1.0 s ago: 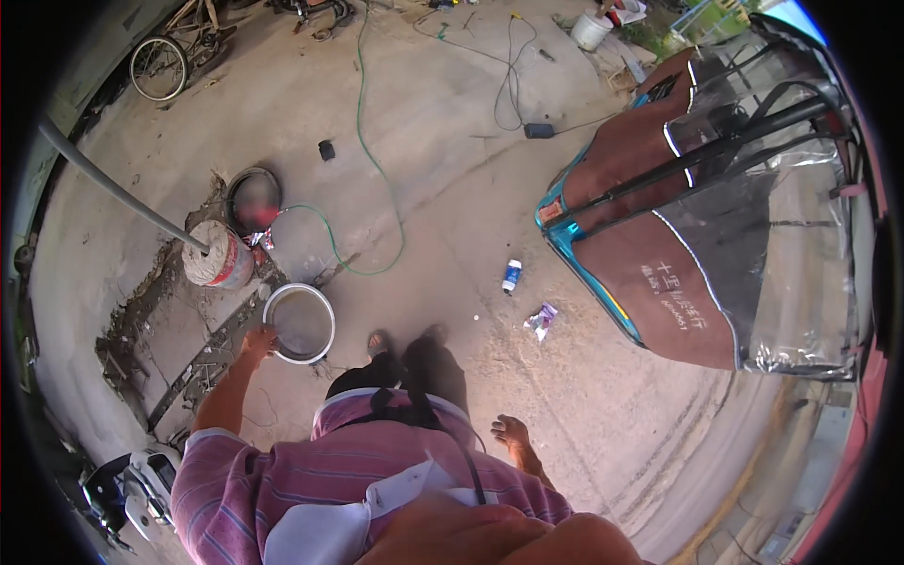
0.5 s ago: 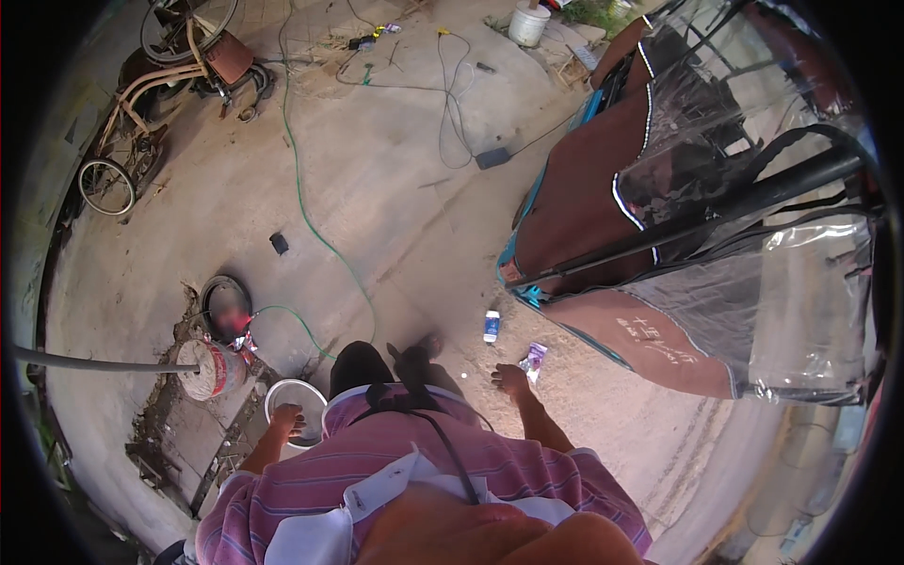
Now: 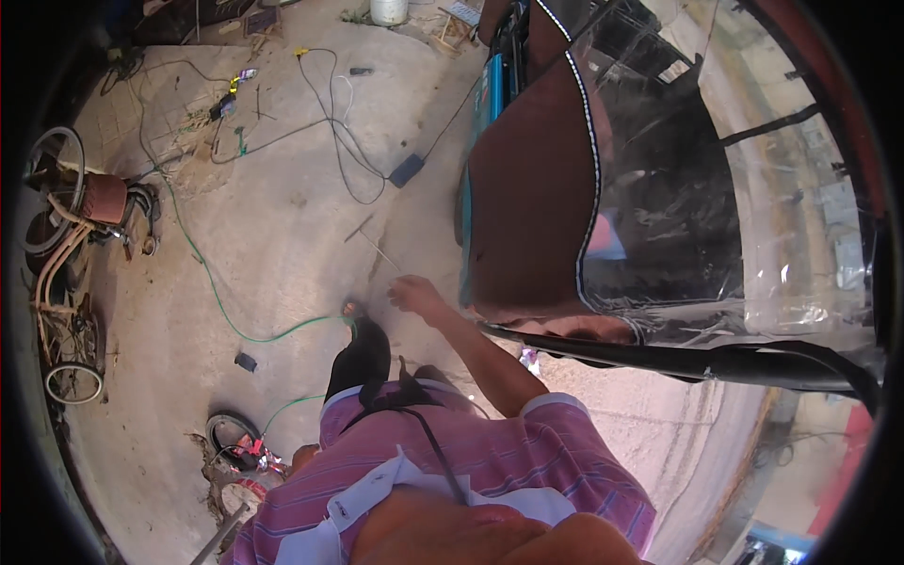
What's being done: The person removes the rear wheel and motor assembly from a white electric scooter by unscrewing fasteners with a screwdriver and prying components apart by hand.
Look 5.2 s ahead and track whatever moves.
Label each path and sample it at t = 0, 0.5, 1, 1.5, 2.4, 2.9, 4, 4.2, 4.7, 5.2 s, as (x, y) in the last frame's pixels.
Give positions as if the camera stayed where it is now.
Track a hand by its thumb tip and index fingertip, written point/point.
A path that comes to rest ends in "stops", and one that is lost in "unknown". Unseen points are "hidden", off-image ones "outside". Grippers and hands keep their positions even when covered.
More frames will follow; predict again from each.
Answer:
black rubber tire: hidden hidden hidden hidden hidden hidden (547, 85) (535, 76) (424, 88) (285, 201)
brown canopy door flap with clear window: (534, 205) (534, 205) (555, 179) (537, 270) (535, 275) (580, 238) (534, 128) (534, 128) hidden hidden
left hand: (323, 455)/(317, 453) (256, 303)/(259, 307) (319, 272)/(319, 278) (293, 208)/(290, 220) (302, 189)/(299, 200) (327, 212)/(325, 224) (342, 229)/(343, 237) (349, 248)/(351, 257) (325, 327)/(332, 332) (345, 369)/(354, 366)
right hand: (396, 283)/(393, 287) (462, 64)/(464, 65) (563, 133)/(564, 142) (557, 204)/(557, 204) (543, 202)/(543, 202) (605, 172)/(602, 176) (579, 66)/(572, 69) (571, 61)/(559, 60) (453, 62)/(447, 65) (325, 177)/(301, 179)

